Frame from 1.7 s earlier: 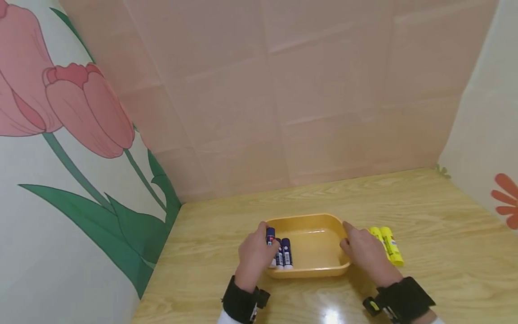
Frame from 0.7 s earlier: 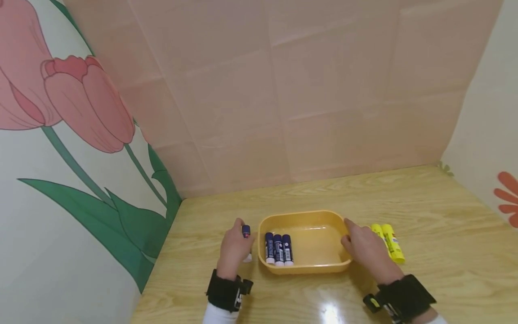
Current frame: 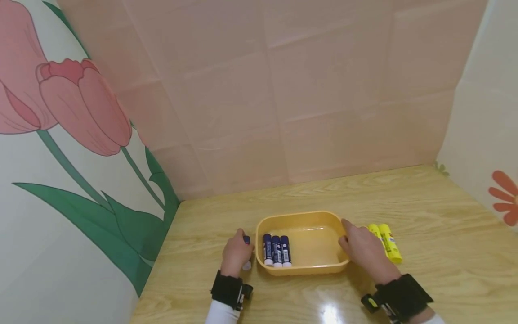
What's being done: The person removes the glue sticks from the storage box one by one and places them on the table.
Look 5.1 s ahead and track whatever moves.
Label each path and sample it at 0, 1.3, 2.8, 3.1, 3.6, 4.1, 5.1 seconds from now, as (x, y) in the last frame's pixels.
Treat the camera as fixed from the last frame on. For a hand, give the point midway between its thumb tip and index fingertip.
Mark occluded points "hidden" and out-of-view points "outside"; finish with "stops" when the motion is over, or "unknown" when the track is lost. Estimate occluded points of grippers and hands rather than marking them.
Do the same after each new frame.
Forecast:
left hand: (262, 242) (262, 239) (269, 230) (287, 236) (297, 248) (301, 248) (306, 243)

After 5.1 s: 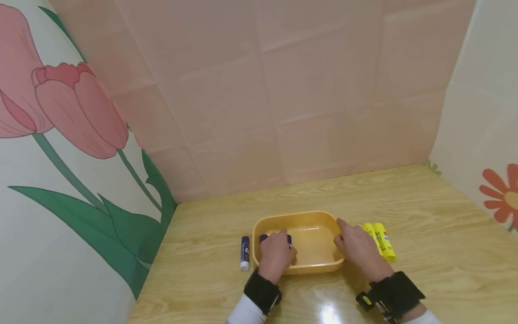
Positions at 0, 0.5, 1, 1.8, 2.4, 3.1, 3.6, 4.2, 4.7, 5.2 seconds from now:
dark blue glue stick: (290, 247) (290, 245) (287, 243) (281, 240) (264, 238) (243, 237) (232, 243) (230, 250) stops
left hand: (302, 243) (302, 240) (299, 236) (294, 233) (279, 228) (257, 226) (246, 232) (244, 238) stops

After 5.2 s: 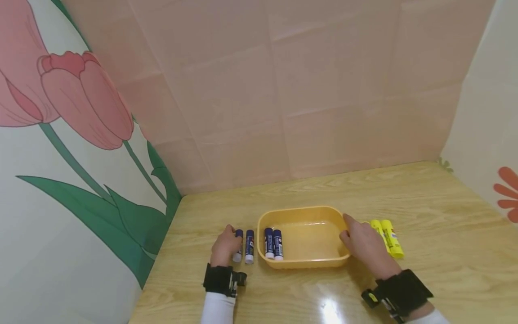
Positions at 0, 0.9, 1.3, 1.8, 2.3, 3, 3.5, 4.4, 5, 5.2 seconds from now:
left hand: (251, 235) (253, 234) (250, 236) (257, 223) (288, 226) (297, 241) (294, 237) (298, 238) stops

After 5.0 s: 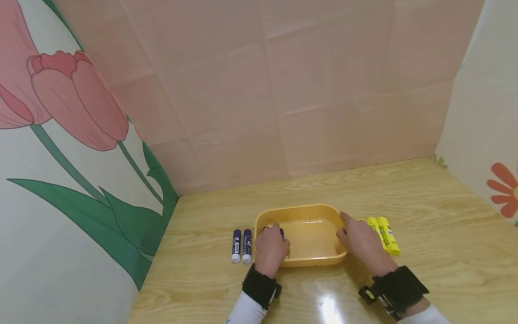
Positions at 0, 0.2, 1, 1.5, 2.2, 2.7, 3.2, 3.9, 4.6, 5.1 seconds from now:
dark blue glue stick: (282, 240) (283, 239) (283, 237) (278, 234) (265, 231) (250, 228) (237, 230) (226, 240) (226, 245) (227, 246)
left hand: (295, 236) (296, 235) (295, 230) (291, 224) (278, 222) (263, 219) (251, 220) (238, 230) (239, 235) (236, 234)

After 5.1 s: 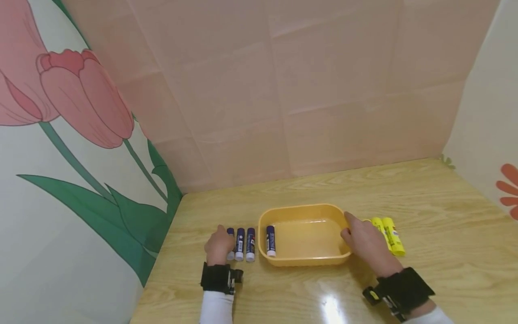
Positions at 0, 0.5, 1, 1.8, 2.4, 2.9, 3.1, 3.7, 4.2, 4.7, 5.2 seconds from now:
left hand: (240, 233) (243, 233) (245, 232) (256, 232) (255, 232) (253, 231) (252, 230) (248, 226) (273, 219) (285, 228) (288, 234)

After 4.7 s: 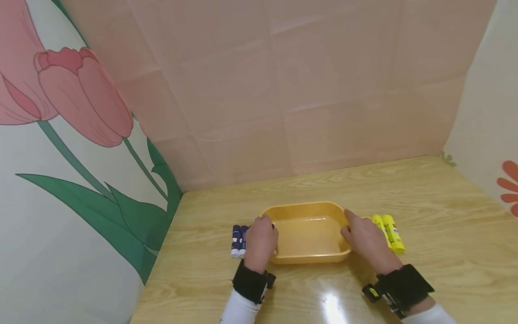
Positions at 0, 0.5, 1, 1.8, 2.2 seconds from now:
left hand: (285, 226) (288, 232) (289, 235) (292, 231) (295, 233)

